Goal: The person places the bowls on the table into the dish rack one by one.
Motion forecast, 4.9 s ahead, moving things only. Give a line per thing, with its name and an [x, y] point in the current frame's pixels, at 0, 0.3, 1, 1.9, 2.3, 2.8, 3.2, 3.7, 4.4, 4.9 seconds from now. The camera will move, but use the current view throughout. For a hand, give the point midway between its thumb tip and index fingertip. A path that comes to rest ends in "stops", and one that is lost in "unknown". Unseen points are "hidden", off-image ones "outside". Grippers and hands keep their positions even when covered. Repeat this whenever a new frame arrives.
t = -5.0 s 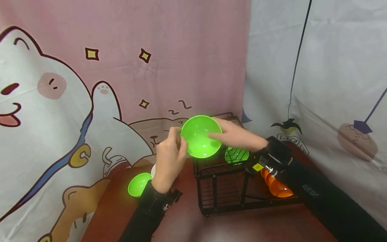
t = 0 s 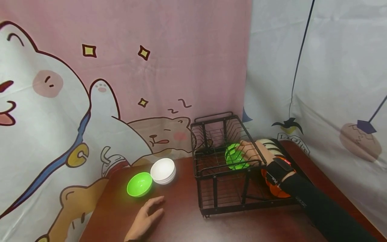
green plastic bowl: [140, 184] [140, 184] [139, 184] [134, 160] [136, 144] [171, 133] [202, 140] [204, 141] [250, 113] [271, 126]
left hand: [161, 206] [145, 194] [125, 190] [118, 165] [119, 147] [155, 132] [185, 134] [190, 135] [179, 162] [170, 195]

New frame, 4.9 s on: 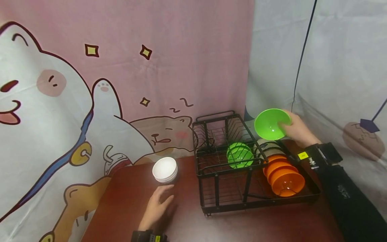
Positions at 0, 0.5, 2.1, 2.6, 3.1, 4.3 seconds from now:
green plastic bowl: [272, 124] [264, 143] [240, 163] [242, 163] stops
left hand: [172, 194] [173, 203] [173, 203] [172, 203] [152, 186] [149, 176]
right hand: [279, 118] [271, 136] [245, 160] unknown

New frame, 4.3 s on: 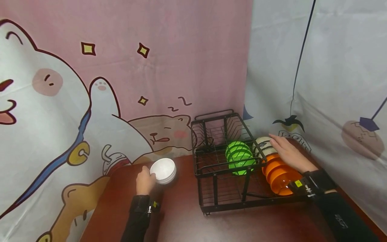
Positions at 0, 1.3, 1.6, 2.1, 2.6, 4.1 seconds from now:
white plastic bowl: [163, 169] [183, 124] [210, 134] [217, 136] [253, 121] [269, 145]
left hand: [148, 175] [164, 129] [187, 135] [197, 139] [177, 153] [160, 201]
right hand: [272, 139] [243, 106] [217, 123] [222, 126] [258, 115] [274, 138]

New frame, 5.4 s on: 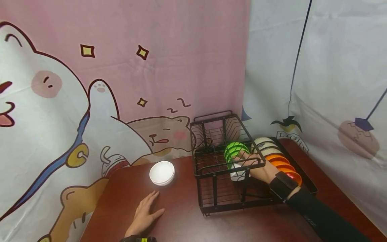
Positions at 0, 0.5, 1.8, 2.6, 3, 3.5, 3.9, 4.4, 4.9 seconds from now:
white plastic bowl: [161, 172] [161, 172] [161, 172] [161, 171] [164, 176] [164, 180] [154, 162] [155, 143] [191, 136]
white plastic bowl: [163, 183] [163, 183] [163, 183] [163, 183] [166, 188] [166, 191] [164, 182] stops

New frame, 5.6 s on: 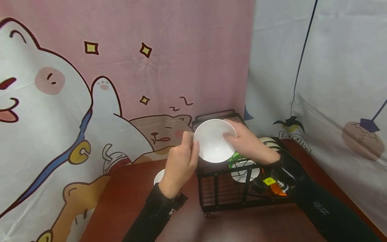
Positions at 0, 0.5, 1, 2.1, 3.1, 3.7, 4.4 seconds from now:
white plastic bowl: [215, 141] [257, 121] [277, 123] [259, 159] [243, 175] [244, 177] [244, 178]
left hand: [195, 141] [173, 150] [150, 178] [156, 197] unknown
right hand: [220, 129] [261, 113] [284, 113] [260, 152] [247, 172] [248, 170] [244, 173]

